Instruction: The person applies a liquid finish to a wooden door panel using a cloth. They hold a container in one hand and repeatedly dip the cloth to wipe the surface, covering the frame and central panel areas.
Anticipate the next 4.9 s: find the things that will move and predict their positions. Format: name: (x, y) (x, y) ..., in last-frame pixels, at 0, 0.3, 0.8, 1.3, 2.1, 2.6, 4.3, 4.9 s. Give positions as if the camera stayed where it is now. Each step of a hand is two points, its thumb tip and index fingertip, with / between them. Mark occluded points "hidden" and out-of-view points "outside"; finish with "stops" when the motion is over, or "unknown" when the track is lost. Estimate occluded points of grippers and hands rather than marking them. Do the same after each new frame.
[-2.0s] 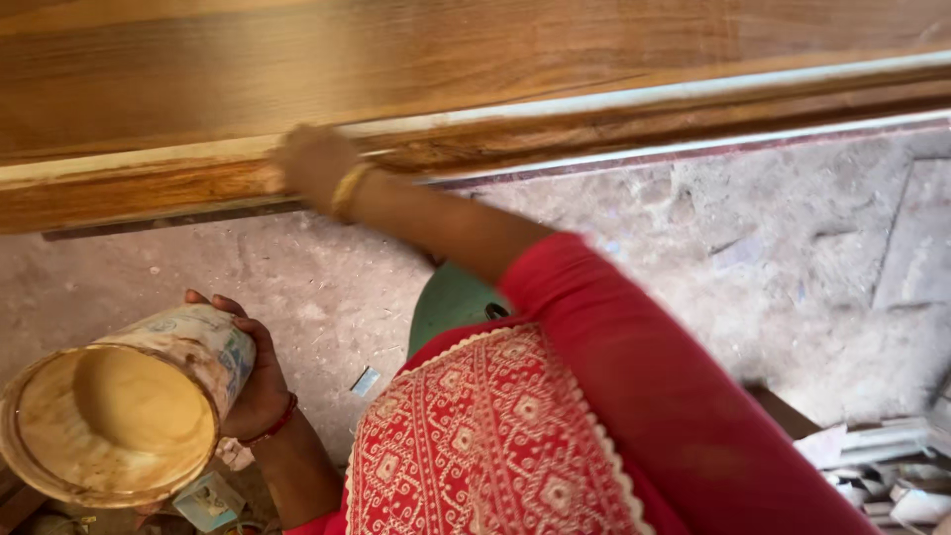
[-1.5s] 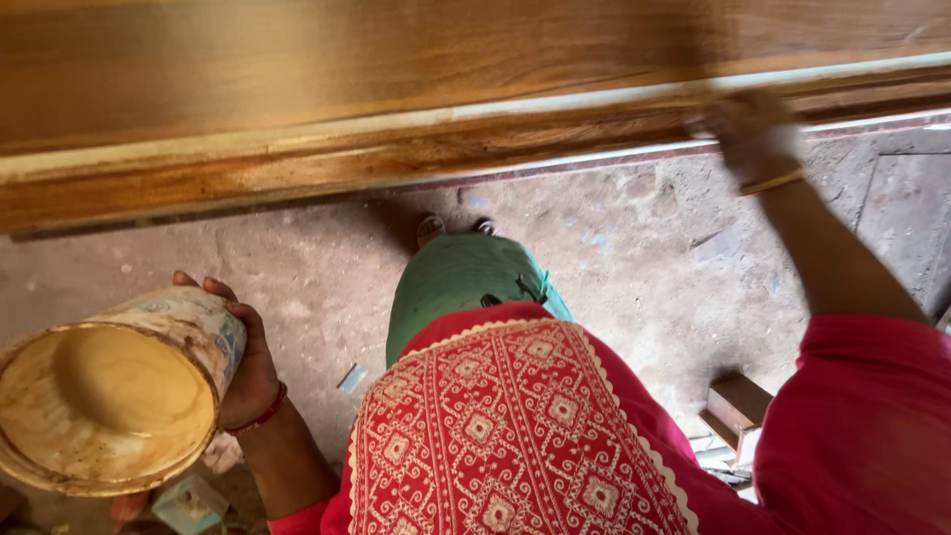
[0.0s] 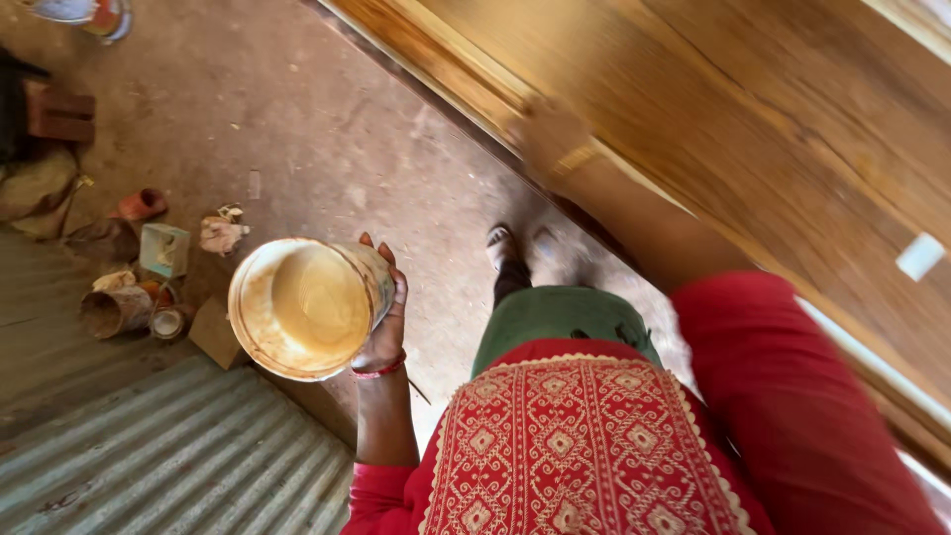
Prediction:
stained white plastic container: (312, 308) (284, 286) (244, 277) (193, 285) hidden hidden (224, 288) (204, 227)
crumpled stained cloth: (517, 131) (520, 124) (525, 114) outside hidden hidden (557, 132) (467, 75)
left hand: (316, 290)/(339, 246) (284, 267)/(301, 225) (235, 264)/(247, 220) (187, 263)/(189, 226) unknown
right hand: (525, 144)/(515, 139) (584, 191)/(570, 177) (533, 123)/(524, 110) outside outside outside (554, 123)/(541, 116) (476, 75)/(462, 66)

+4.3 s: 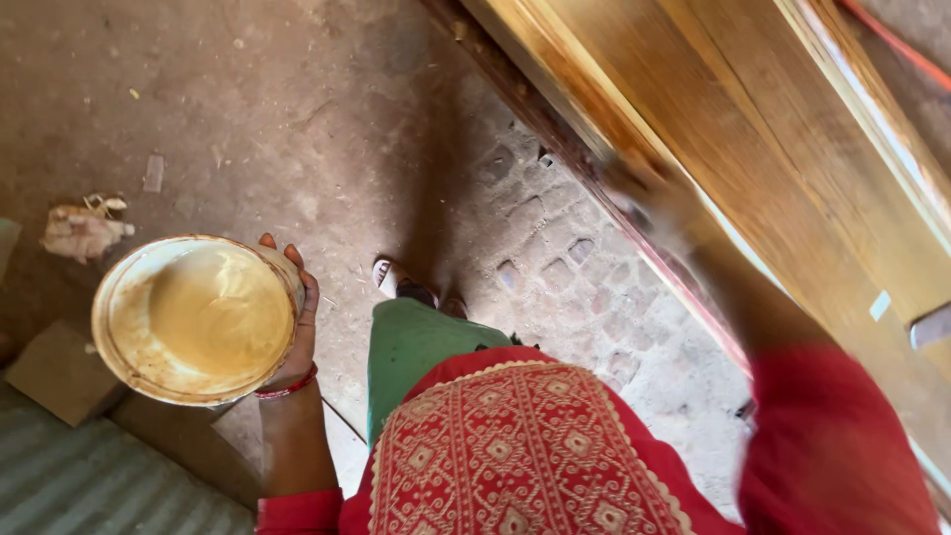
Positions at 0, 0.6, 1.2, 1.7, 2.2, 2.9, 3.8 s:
stained white plastic container: (199, 320) (176, 230) (8, 124) outside outside outside (660, 70)
crumpled stained cloth: (624, 186) (561, 116) (536, 112) (514, 109) (737, 365) (692, 359) hidden
left hand: (211, 298)/(237, 249) (157, 210)/(194, 163) outside/(50, 57) outside outside/(439, 13) outside (677, 97)/(683, 138)
right hand: (624, 177)/(608, 168) (570, 117)/(561, 106) outside (505, 124)/(495, 105) (750, 385)/(779, 403) (677, 360)/(693, 364) unknown

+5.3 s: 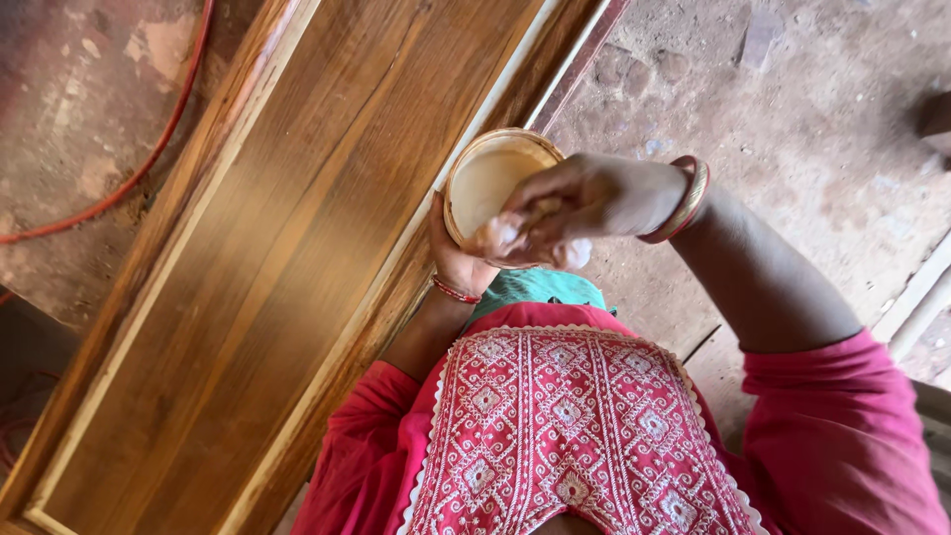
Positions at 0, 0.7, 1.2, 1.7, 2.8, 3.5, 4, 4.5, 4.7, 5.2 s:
stained white plastic container: (502, 190) (373, 230) (368, 150) (417, 62) outside outside outside outside outside outside
crumpled stained cloth: (520, 238) (507, 162) (573, 54) outside outside outside outside outside outside outside
left hand: (431, 193)/(490, 167) (376, 202)/(412, 177) (371, 121)/(414, 98) (424, 37)/(449, 13) outside outside outside outside outside outside
right hand: (536, 242)/(506, 227) (513, 186)/(522, 167) unknown

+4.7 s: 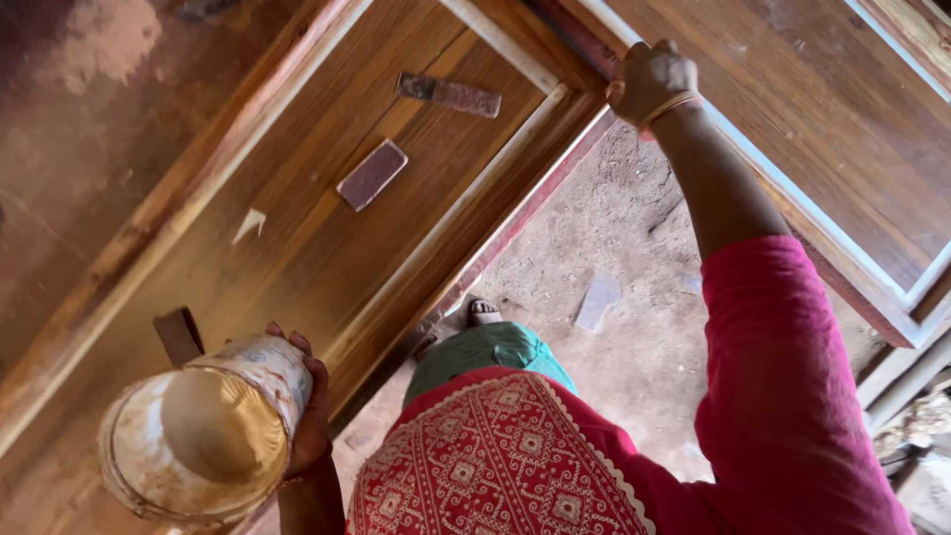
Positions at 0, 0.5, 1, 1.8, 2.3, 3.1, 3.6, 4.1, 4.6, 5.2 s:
stained white plastic container: (207, 431) (202, 484) outside hidden hidden hidden hidden hidden hidden hidden
crumpled stained cloth: (617, 89) (595, 100) (575, 111) (216, 507) (379, 289) outside outside outside outside outside
left hand: (218, 405)/(241, 352) (220, 441)/(237, 395) (228, 509)/(237, 456) unknown
right hand: (617, 89)/(629, 85) (479, 234)/(482, 230) (570, 126)/(574, 115) (240, 498)/(218, 507) (364, 294)/(347, 298) outside outside outside outside outside

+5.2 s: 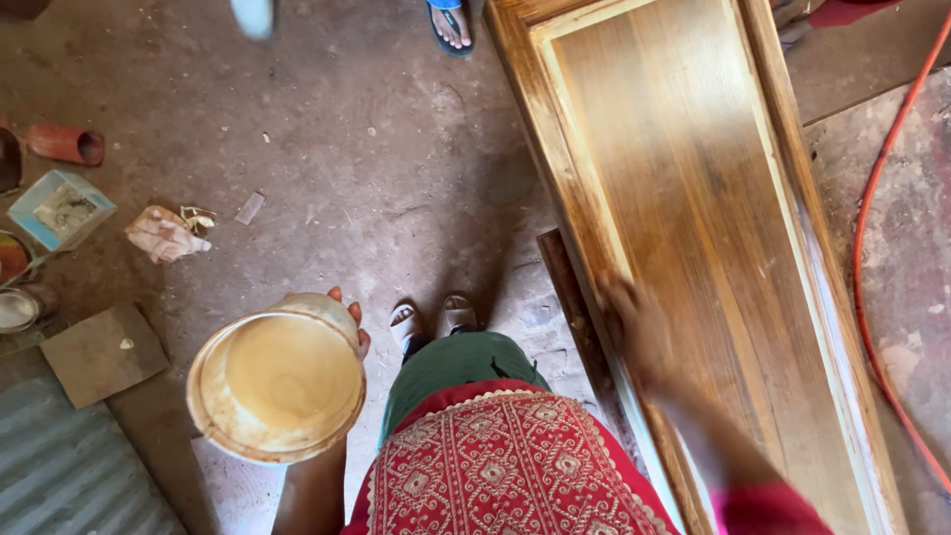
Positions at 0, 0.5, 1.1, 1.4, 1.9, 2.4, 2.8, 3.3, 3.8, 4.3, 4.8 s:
stained white plastic container: hidden hidden hidden hidden hidden hidden (333, 212) (337, 214) (372, 194) (377, 136) (330, 39)
crumpled stained cloth: (609, 297) (570, 201) (522, 82) (554, 23) outside (823, 297) (754, 57) (765, 158) (857, 465) (724, 220) (581, 129)
right hand: (605, 307)/(599, 278) (570, 199)/(570, 178) (515, 88)/(517, 76) (540, 37)/(539, 19) outside (824, 293)/(835, 265) (739, 55)/(751, 41) (765, 163)/(753, 147) (869, 432)/(880, 421) (760, 224)/(744, 195) (598, 137)/(594, 113)

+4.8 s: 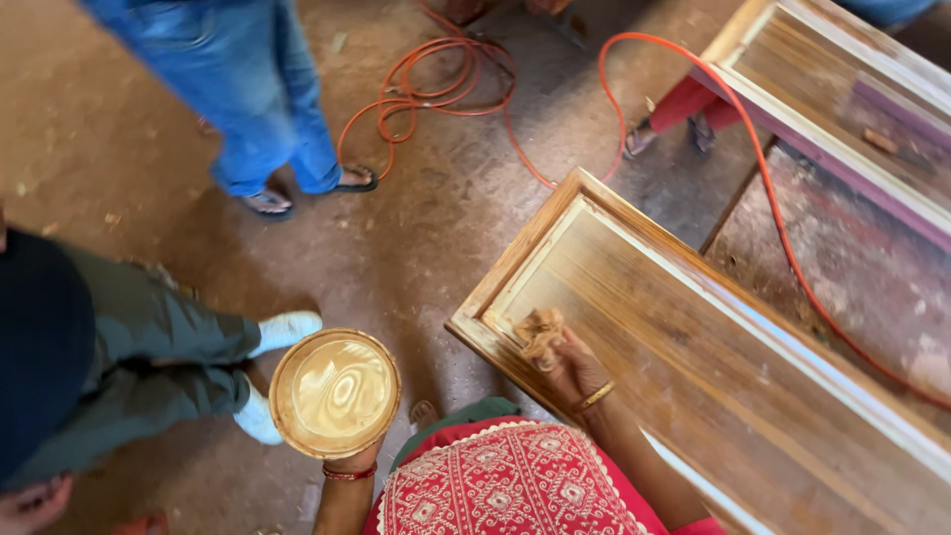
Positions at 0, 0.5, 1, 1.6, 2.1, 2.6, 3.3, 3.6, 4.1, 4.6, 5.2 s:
stained white plastic container: (334, 392) (292, 323) (294, 210) (372, 119) (340, 26) outside outside outside outside outside outside
crumpled stained cloth: (541, 336) (572, 331) (579, 313) (532, 176) outside outside outside outside outside outside outside
left hand: (313, 387)/(349, 352) (293, 314)/(333, 289) (310, 204)/(350, 194) (357, 92)/(399, 92) (290, 7)/(327, 2) outside outside outside outside outside outside
right hand: (558, 340)/(543, 316) (582, 337)/(582, 314) (582, 322)/(591, 307) (531, 182)/(542, 160) outside outside outside outside outside outside outside

